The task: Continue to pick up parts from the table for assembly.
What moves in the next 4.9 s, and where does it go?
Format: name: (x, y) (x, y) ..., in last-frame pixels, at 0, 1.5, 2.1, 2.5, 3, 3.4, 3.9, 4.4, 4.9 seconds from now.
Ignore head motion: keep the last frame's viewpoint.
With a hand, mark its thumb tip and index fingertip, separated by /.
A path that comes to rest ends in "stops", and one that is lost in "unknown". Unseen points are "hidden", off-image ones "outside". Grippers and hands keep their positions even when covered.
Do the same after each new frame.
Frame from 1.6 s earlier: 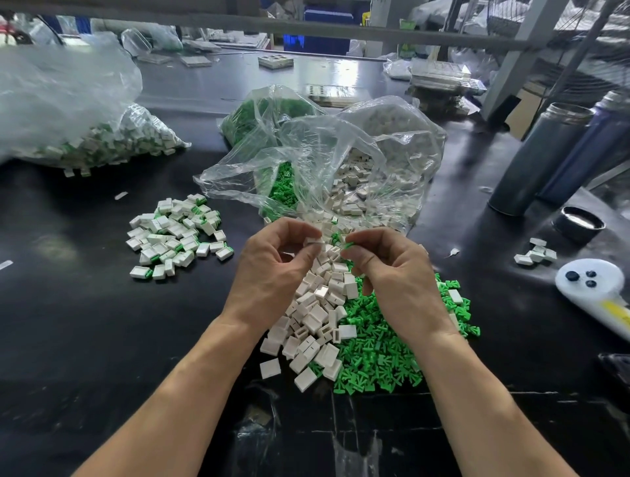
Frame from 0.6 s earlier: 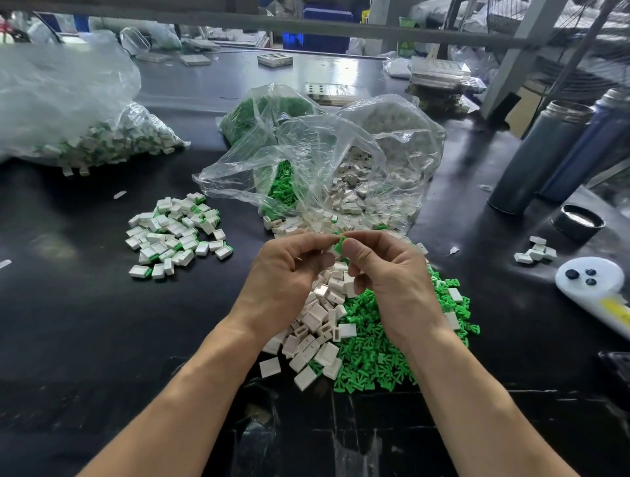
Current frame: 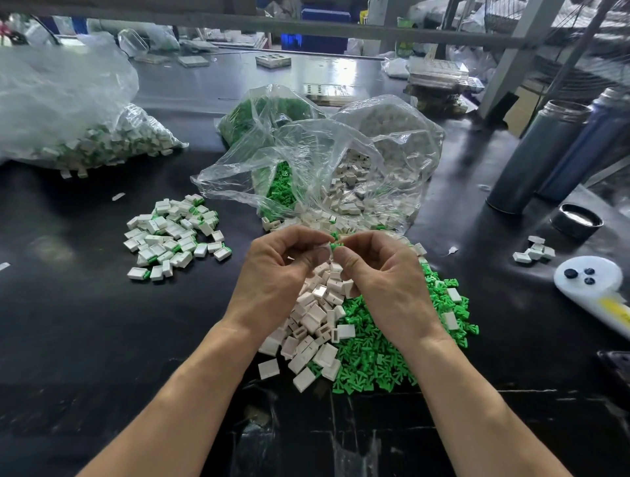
white plastic housing: (325, 247) (325, 262) (327, 257) (339, 247) (348, 249) stops
green plastic insert: (335, 246) (332, 262) (333, 257) (350, 246) stops
left hand: (326, 254)/(330, 242) (321, 268)/(332, 258) (319, 263)/(330, 254) (348, 252)/(345, 246) (352, 253)/(349, 249) (345, 256)/(345, 251) (349, 255)/(349, 250) (354, 255)/(351, 249) (354, 252)/(352, 248)
right hand: (335, 249)/(338, 249) (336, 270)/(334, 273) (336, 265)/(332, 263) (364, 214)/(325, 272) (365, 219)/(317, 236) (364, 221)/(328, 264) (362, 228)/(318, 247) (367, 217)/(326, 255) (367, 226)/(325, 249)

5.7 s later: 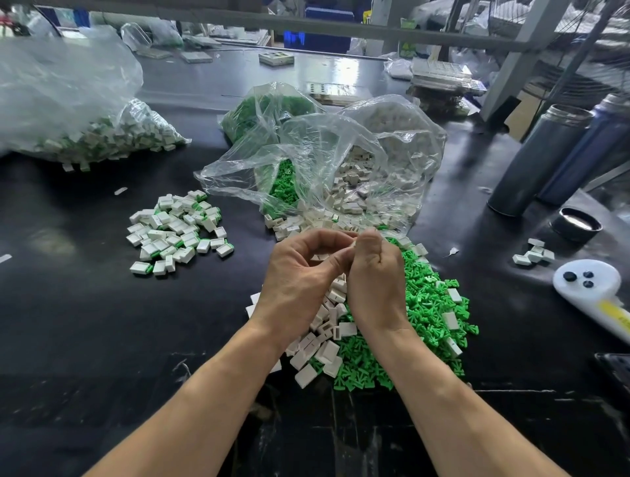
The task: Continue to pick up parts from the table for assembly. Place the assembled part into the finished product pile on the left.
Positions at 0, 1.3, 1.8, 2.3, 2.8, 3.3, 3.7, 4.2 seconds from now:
white plastic housing: (352, 244) (317, 245) (238, 250) (235, 250) stops
green plastic insert: hidden (325, 241) (244, 248) hidden hidden hidden hidden hidden
white plastic housing: hidden hidden (293, 259) (293, 259) (297, 262) (295, 234) (326, 242) (328, 245)
left hand: (356, 251)/(354, 249) (329, 250)/(323, 239) (245, 246)/(238, 244) (284, 247)/(281, 245) (298, 263)/(302, 255) (299, 240)/(294, 233) (333, 253)/(331, 238) (333, 255)/(337, 229)
right hand: (370, 224)/(330, 248) (349, 236)/(348, 248) (378, 240)/(378, 254) (393, 248)/(390, 250) (385, 250)/(380, 241) (381, 232)/(379, 232) (353, 237)/(346, 227) (346, 241)/(344, 237)

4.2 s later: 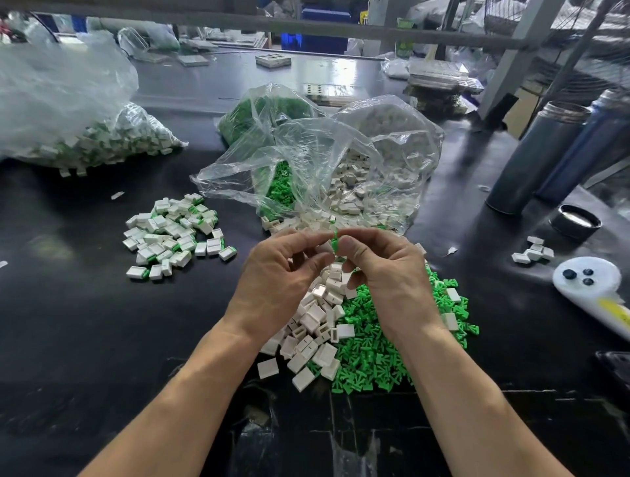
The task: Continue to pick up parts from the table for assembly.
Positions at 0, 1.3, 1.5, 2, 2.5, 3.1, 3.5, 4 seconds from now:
white plastic housing: (325, 247) (324, 255) (324, 256) (321, 255) (332, 244) (348, 248) stops
green plastic insert: (335, 244) (332, 252) (332, 252) (328, 251) (341, 239) (354, 245) (357, 244) (361, 246)
left hand: (329, 257)/(333, 230) (331, 262)/(336, 248) (331, 260)/(335, 248) (330, 260)/(334, 242) (338, 254)/(338, 234) (350, 257)/(355, 235) (352, 254)/(356, 231) (355, 260)/(358, 251)
right hand: (343, 242)/(340, 238) (334, 246)/(336, 240) (336, 247)/(338, 242) (332, 251)/(331, 247) (374, 213)/(335, 257) (369, 218)/(321, 235) (373, 220)/(323, 246) (376, 222)/(322, 241)

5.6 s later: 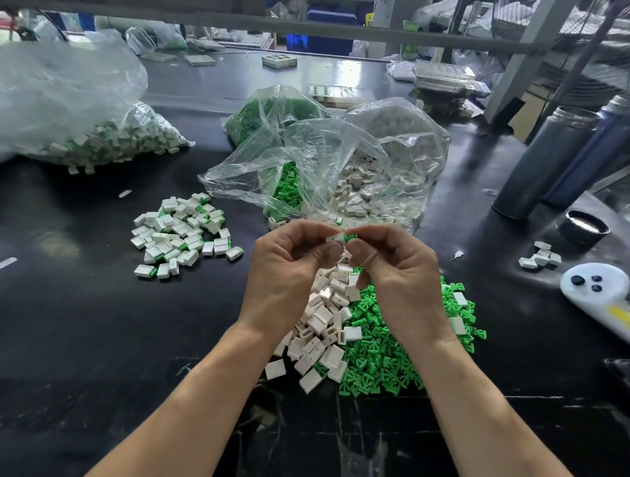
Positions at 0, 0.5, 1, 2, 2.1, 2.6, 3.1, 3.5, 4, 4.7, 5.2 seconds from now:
white plastic housing: (336, 238) (333, 241) (328, 241) (356, 249) (355, 248) (360, 248) (357, 247) (357, 247) (358, 246) (335, 243) (337, 251)
green plastic insert: (349, 238) (344, 242) (338, 241) (362, 246) (361, 246) (364, 247) (361, 245) (361, 245) (362, 244) (342, 239) (346, 246)
left hand: (340, 251)/(337, 238) (334, 250)/(340, 237) (329, 251)/(332, 241) (361, 254)/(361, 251) (361, 254)/(361, 250) (366, 254)/(365, 250) (361, 254)/(360, 248) (362, 254)/(364, 247) (360, 252)/(360, 247) (347, 253)/(339, 235) (348, 257)/(343, 244)
right hand: (350, 245)/(350, 234) (348, 249)/(347, 241) (344, 248)/(341, 238) (370, 226)/(336, 262) (367, 228)/(337, 263) (373, 225)/(334, 247) (373, 230)/(332, 241) (373, 232)/(334, 241) (373, 224)/(330, 242) (349, 241)/(346, 243) (350, 244)/(347, 251)

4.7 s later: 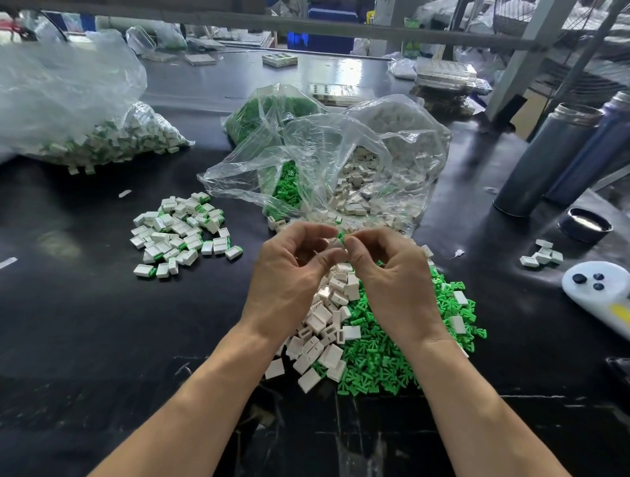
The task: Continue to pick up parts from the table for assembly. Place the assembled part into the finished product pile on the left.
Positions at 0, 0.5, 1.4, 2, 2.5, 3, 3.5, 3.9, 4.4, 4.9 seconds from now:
white plastic housing: hidden hidden hidden (299, 277) (307, 249) (327, 251) (336, 256) stops
green plastic insert: hidden hidden hidden hidden hidden hidden hidden (363, 252) (350, 253) (347, 255)
left hand: (345, 252)/(337, 234) (347, 256)/(341, 242) (229, 247)/(225, 237) (303, 275)/(300, 275) (311, 250)/(307, 252) (334, 256)/(327, 257) (342, 260)/(334, 257) (344, 263)/(341, 257) stops
right hand: (348, 240)/(345, 242) (348, 243)/(346, 250) (375, 241)/(374, 255) (390, 256)/(390, 257) (372, 292)/(378, 291) (366, 294)/(373, 294) (351, 297)/(356, 291) (368, 240)/(364, 245) (356, 244)/(352, 241) (349, 252)/(346, 240)

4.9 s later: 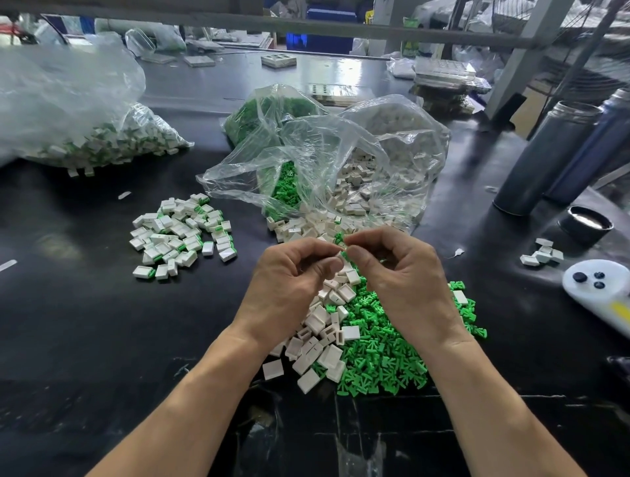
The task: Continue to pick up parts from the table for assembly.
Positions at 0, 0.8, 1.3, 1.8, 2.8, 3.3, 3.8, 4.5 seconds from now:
white plastic housing: (339, 256) (334, 254) (331, 254) (333, 260) (340, 258) (334, 248) (357, 258) (351, 256)
green plastic insert: (345, 255) (338, 250) (340, 250) (343, 256) (346, 256) (345, 244) (365, 254) hidden
left hand: (338, 263)/(343, 254) (334, 262)/(339, 260) (339, 262)/(338, 249) (335, 265)/(339, 247) (336, 262)/(342, 247) (335, 255)/(336, 245) (360, 264)/(359, 257) (355, 262)/(359, 258)
right hand: (347, 252)/(345, 240) (341, 254)/(338, 246) (345, 248)/(343, 243) (343, 254)/(345, 267) (347, 257)/(350, 269) (372, 217)/(345, 254) (370, 222)/(323, 250) (365, 235)/(321, 245)

